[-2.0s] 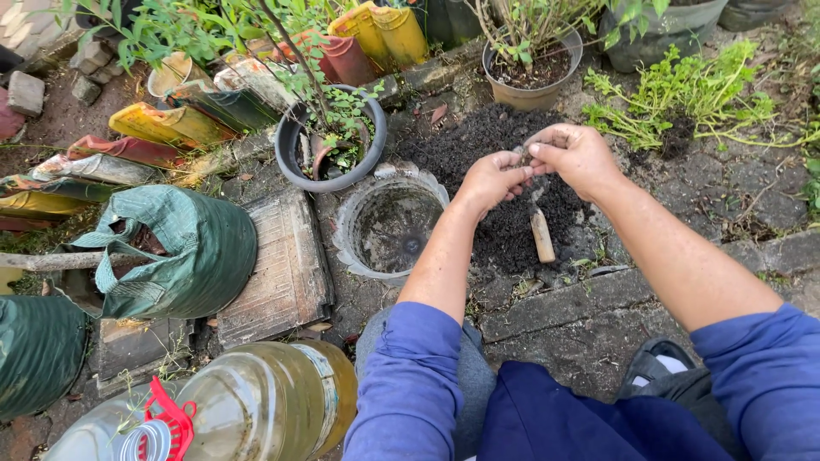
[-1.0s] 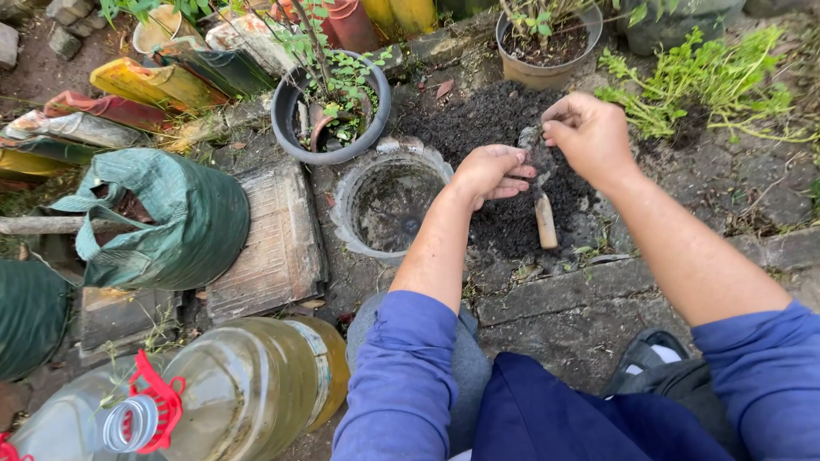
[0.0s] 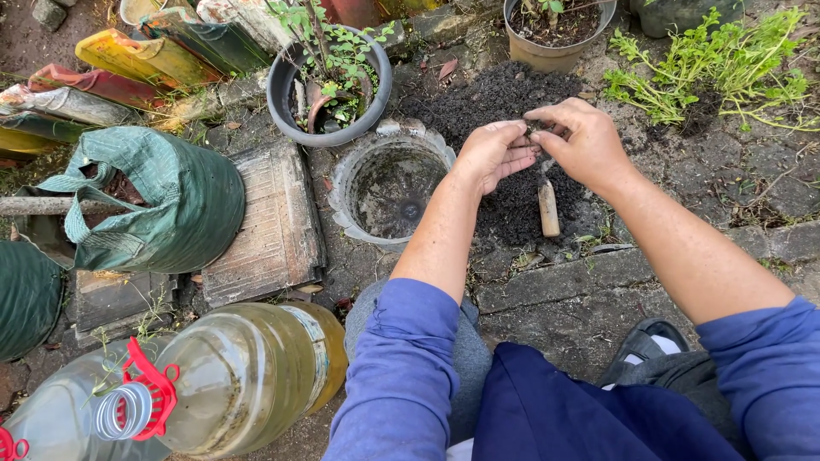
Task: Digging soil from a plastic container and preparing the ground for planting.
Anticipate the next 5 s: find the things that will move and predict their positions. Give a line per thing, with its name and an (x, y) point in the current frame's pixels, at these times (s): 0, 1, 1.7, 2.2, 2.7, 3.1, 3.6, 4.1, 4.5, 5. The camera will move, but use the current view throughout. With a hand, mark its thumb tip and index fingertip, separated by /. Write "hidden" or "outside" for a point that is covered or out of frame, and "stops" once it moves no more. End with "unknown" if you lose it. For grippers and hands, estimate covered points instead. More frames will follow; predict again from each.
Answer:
small clump of dirt: (532, 129) (536, 118) (532, 117) (534, 117) (528, 113) (533, 113) (530, 119) (529, 114) (529, 123) (528, 124)
left hand: (521, 125)/(529, 126) (530, 123)/(534, 116) (527, 119)/(525, 109) (527, 110)/(533, 120) (521, 115)/(527, 122) (523, 104)/(534, 124) (525, 115)/(534, 123) (524, 113)/(532, 128) (525, 121)/(532, 132) (524, 122)/(532, 133)
right hand: (537, 139)/(530, 115) (542, 126)/(542, 123) (534, 135)/(526, 111) (544, 120)/(542, 114) (541, 116)/(539, 96) (548, 115)/(548, 107) (537, 133)/(535, 106) (538, 124)/(535, 109) (536, 128)/(535, 118) (536, 131)/(536, 123)

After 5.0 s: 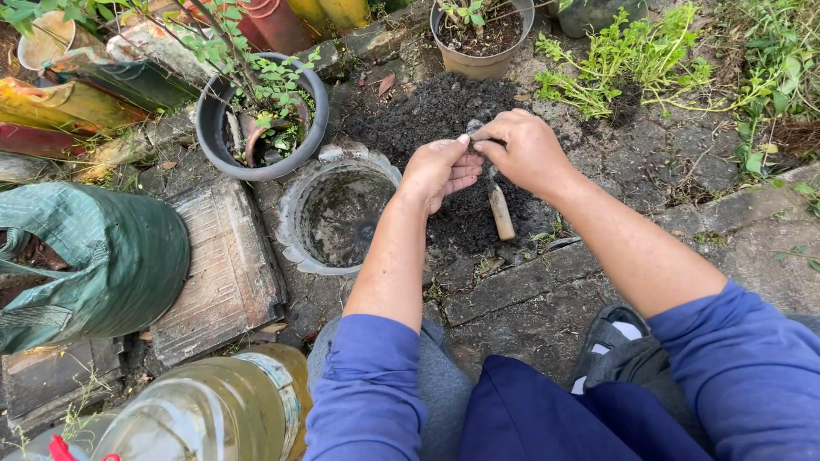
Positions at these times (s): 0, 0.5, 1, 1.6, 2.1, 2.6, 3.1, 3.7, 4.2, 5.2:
clear plastic container with scalloped rim: (342, 211) (342, 211) (342, 211) (342, 211) (342, 211) (342, 211) (338, 214) (325, 210) (365, 127) (472, 195)
left hand: (466, 138)/(476, 148) (471, 148)/(478, 154) (471, 139)/(478, 150) (473, 142)/(481, 156) (432, 131)/(434, 131) (389, 171)/(391, 167) (410, 187)/(403, 176) (382, 188)/(384, 188) (410, 164)/(424, 146) (439, 151)/(404, 105)
right hand: (479, 148)/(478, 139) (480, 153)/(475, 140) (482, 147)/(479, 135) (488, 148)/(484, 138) (616, 58)/(631, 24) (472, 174)/(472, 151) (469, 187)/(467, 163) (476, 181)/(474, 158) (483, 110)/(476, 107) (530, 129)/(518, 113)

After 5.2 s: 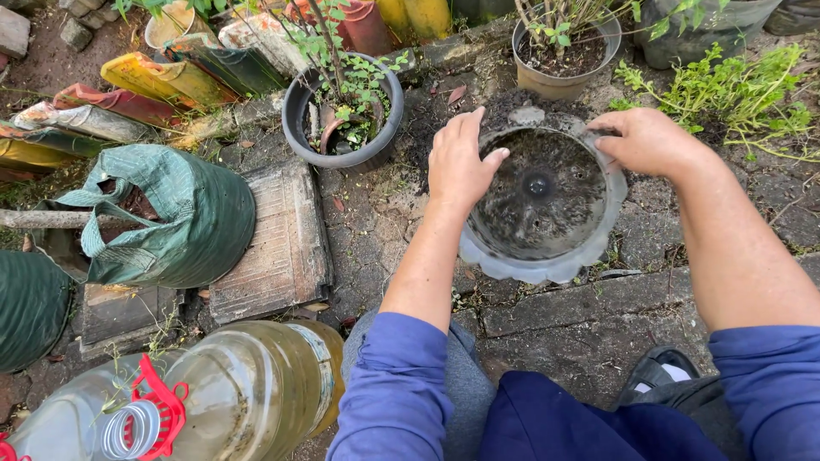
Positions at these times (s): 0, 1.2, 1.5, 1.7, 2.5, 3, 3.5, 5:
clear plastic container with scalloped rim: (541, 195) (545, 191) (549, 210) (546, 224) (538, 205) (512, 209) (399, 193) (412, 182)
garden trowel with wooden handle: (543, 202) (543, 202) (543, 202) (543, 202) (543, 202) (543, 202) (543, 202) (534, 187)
left hand: (505, 155)/(479, 108) (476, 175)/(460, 145) (526, 179)/(507, 132) (519, 158)/(512, 160) (515, 165)/(510, 156) (468, 161)/(464, 152) (345, 187)/(341, 180) (368, 179)/(369, 177)
right hand: (598, 145)/(587, 128) (594, 130)/(593, 121) (549, 147)/(548, 138) (541, 160)/(540, 146) (541, 154)/(539, 147) (542, 145)/(543, 140) (515, 172)/(524, 152) (542, 210)/(549, 199)

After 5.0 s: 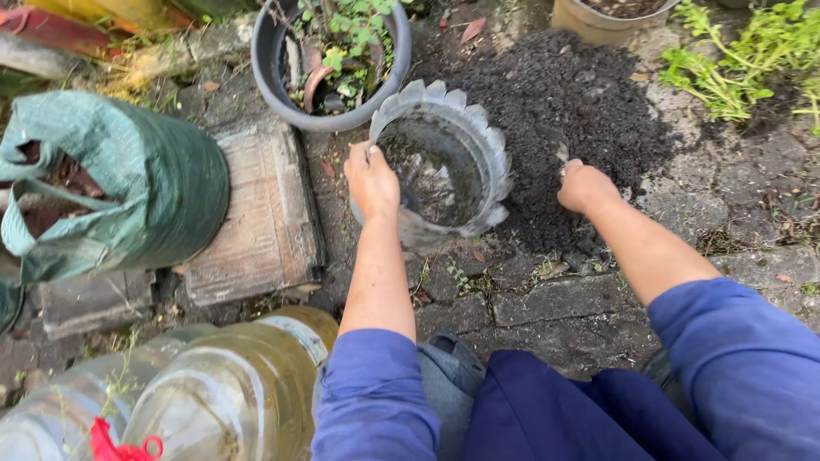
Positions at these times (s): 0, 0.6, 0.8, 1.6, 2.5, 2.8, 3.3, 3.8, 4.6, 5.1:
clear plastic container with scalloped rim: (433, 166) (435, 163) (434, 160) (439, 162) (446, 165) stops
garden trowel with wooden handle: (564, 160) (576, 146) (604, 96) (556, 162) (609, 216) (600, 205) (577, 185) (586, 162) (603, 217) (585, 222)
left hand: (373, 153)/(373, 148) (372, 153)/(373, 138) (375, 150)/(374, 137) (386, 137)/(385, 122) (396, 137)/(392, 125) stops
right hand: (572, 189)/(580, 174) (584, 173)/(590, 166) (619, 129)/(628, 120) (562, 184)/(571, 171) (581, 221)/(593, 214) (574, 208)/(584, 202) (553, 194)/(563, 190) (562, 180)/(575, 176) (580, 230)/(591, 223) (562, 235)/(571, 228)

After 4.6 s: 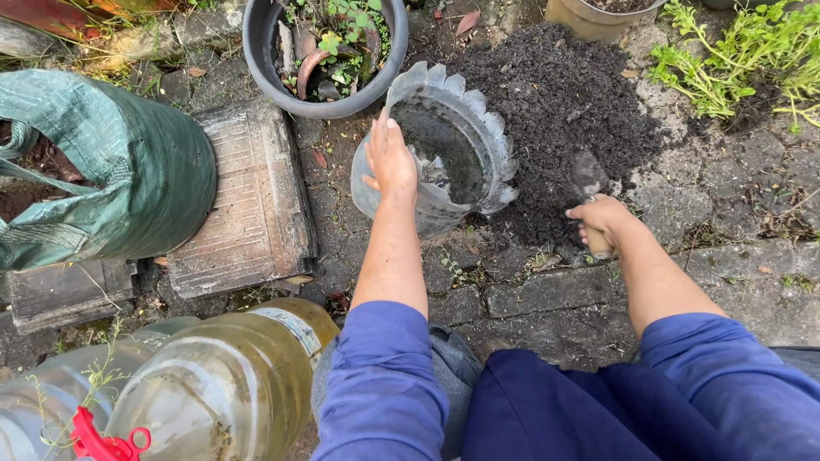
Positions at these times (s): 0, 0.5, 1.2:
garden trowel with wooden handle: (592, 202) (575, 207) (580, 208)
right hand: (570, 214)/(580, 208) (551, 220)/(561, 214) (566, 231)/(576, 223)

